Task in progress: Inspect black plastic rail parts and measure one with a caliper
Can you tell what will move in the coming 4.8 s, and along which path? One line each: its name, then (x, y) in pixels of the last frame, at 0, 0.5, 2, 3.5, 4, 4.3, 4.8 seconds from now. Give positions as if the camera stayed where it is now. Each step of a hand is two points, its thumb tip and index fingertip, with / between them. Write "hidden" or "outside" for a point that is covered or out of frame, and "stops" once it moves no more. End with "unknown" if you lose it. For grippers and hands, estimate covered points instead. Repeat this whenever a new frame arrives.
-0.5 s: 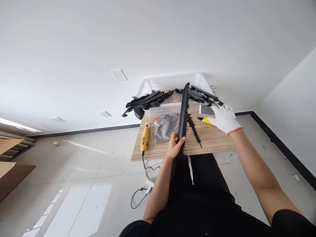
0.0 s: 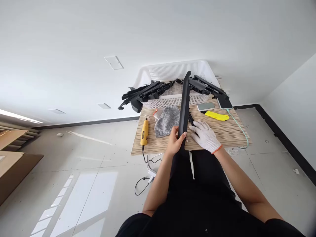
long black plastic rail: (185, 109) (182, 109) (175, 108) (174, 108) (173, 105) (173, 104) (172, 99)
black caliper: (193, 122) (196, 126) (176, 107) (176, 105) (176, 103) (176, 102) (177, 97)
left hand: (186, 132)/(182, 131) (189, 135)/(181, 131) (178, 131)/(182, 132) (176, 129)/(179, 126) unknown
right hand: (192, 133)/(190, 127) (200, 131)/(202, 129) (178, 118)/(180, 123) (176, 113)/(179, 110) (177, 112)/(180, 107) (175, 111)/(180, 106) (178, 109)/(183, 103)

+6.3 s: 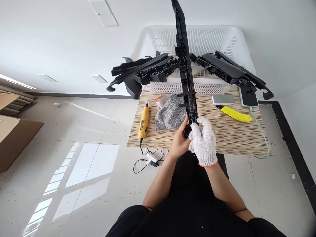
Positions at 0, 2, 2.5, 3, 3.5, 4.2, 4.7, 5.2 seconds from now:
long black plastic rail: (185, 71) (244, 205) outside (222, 169) outside (232, 65) (235, 67) (235, 67)
black caliper: (193, 111) (213, 118) stops
left hand: (199, 136)/(188, 114) (179, 188)/(190, 176) (186, 222)/(200, 204) (134, 178)/(139, 173) (171, 132)/(171, 125) (166, 130)/(169, 129) (167, 130)/(170, 130) (170, 130)/(172, 130)

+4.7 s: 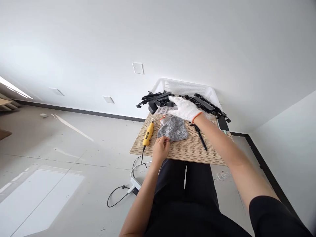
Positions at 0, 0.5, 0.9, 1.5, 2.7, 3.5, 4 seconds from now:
long black plastic rail: hidden (164, 99) (179, 94) (180, 117) (179, 141) stops
black caliper: (200, 136) (200, 136) (200, 136) (200, 136) (211, 109) (206, 105) (203, 108)
left hand: (167, 141)/(169, 141) (169, 141)/(170, 141) (169, 141)/(170, 141) (182, 146)/(181, 146) (176, 166)/(176, 169) (175, 167)/(175, 171) (175, 168)/(175, 172)
right hand: (171, 110)/(170, 98) (167, 111)/(165, 102) (175, 128)/(170, 124) (188, 161)/(186, 157) (216, 117)/(223, 119) (212, 109)/(218, 109) (209, 110)/(214, 111)

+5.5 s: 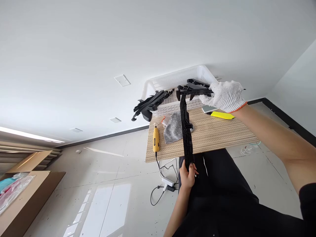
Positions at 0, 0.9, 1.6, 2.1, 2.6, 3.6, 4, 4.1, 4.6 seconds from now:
black caliper: (198, 92) (196, 95) (195, 92) (192, 95) (190, 113) (192, 110) stops
left hand: (191, 162)/(193, 163) (191, 162)/(193, 165) (192, 161)/(193, 164) (190, 161)/(192, 164) (189, 162)/(192, 165) (207, 178)/(200, 161) (202, 169)/(197, 159) stops
right hand: (200, 95)/(214, 92) (201, 97)/(211, 92) (197, 96)/(210, 91) (197, 98)/(205, 97) (197, 111)/(203, 110) (194, 111)/(203, 109) (198, 109)/(205, 107) stops

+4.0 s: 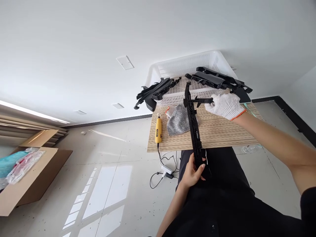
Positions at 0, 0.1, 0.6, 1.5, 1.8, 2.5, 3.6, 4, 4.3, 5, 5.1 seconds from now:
long black plastic rail: (194, 126) (194, 126) (193, 126) (192, 126) (184, 117) (185, 105) (184, 102) stops
black caliper: (204, 101) (203, 102) (203, 102) (206, 99) (202, 107) (198, 105) (200, 107) (195, 121) (199, 120) stops
left hand: (204, 165)/(199, 154) (204, 165)/(199, 154) (203, 164)/(199, 155) (200, 162)/(201, 162) (194, 151)/(196, 152) (194, 137)/(193, 137) (200, 144)/(194, 135) (200, 145)/(194, 132) stops
right hand: (207, 102)/(215, 101) (207, 103)/(215, 102) (207, 104)/(214, 101) (208, 102)/(214, 103) (205, 109)/(213, 106) (204, 106)/(207, 105) (204, 111)/(208, 104) (205, 120)/(203, 114) (205, 120)/(210, 121) stops

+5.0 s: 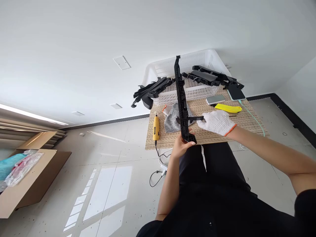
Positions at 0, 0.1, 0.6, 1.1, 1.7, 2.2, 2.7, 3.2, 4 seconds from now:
long black plastic rail: (182, 99) (182, 99) (182, 100) (182, 99) (181, 98) (180, 97) (187, 97) (182, 97) (184, 113)
black caliper: (196, 118) (195, 118) (196, 119) (203, 116) (193, 124) (194, 123) (198, 111) (204, 111) (194, 108)
left hand: (196, 142)/(191, 130) (196, 143)/(191, 130) (196, 143)/(191, 131) (196, 143)/(191, 130) (193, 141)/(191, 133) (190, 136)/(189, 137) (190, 136)/(189, 138) (192, 136)/(189, 130) (187, 131)/(188, 133)
right hand: (200, 119)/(206, 119) (201, 118)/(206, 119) (199, 120)/(206, 120) (201, 119)/(209, 116) (198, 125)/(200, 119) (199, 124)/(203, 122) (206, 114)/(208, 111) (206, 115)/(216, 117) (199, 110)/(204, 110)

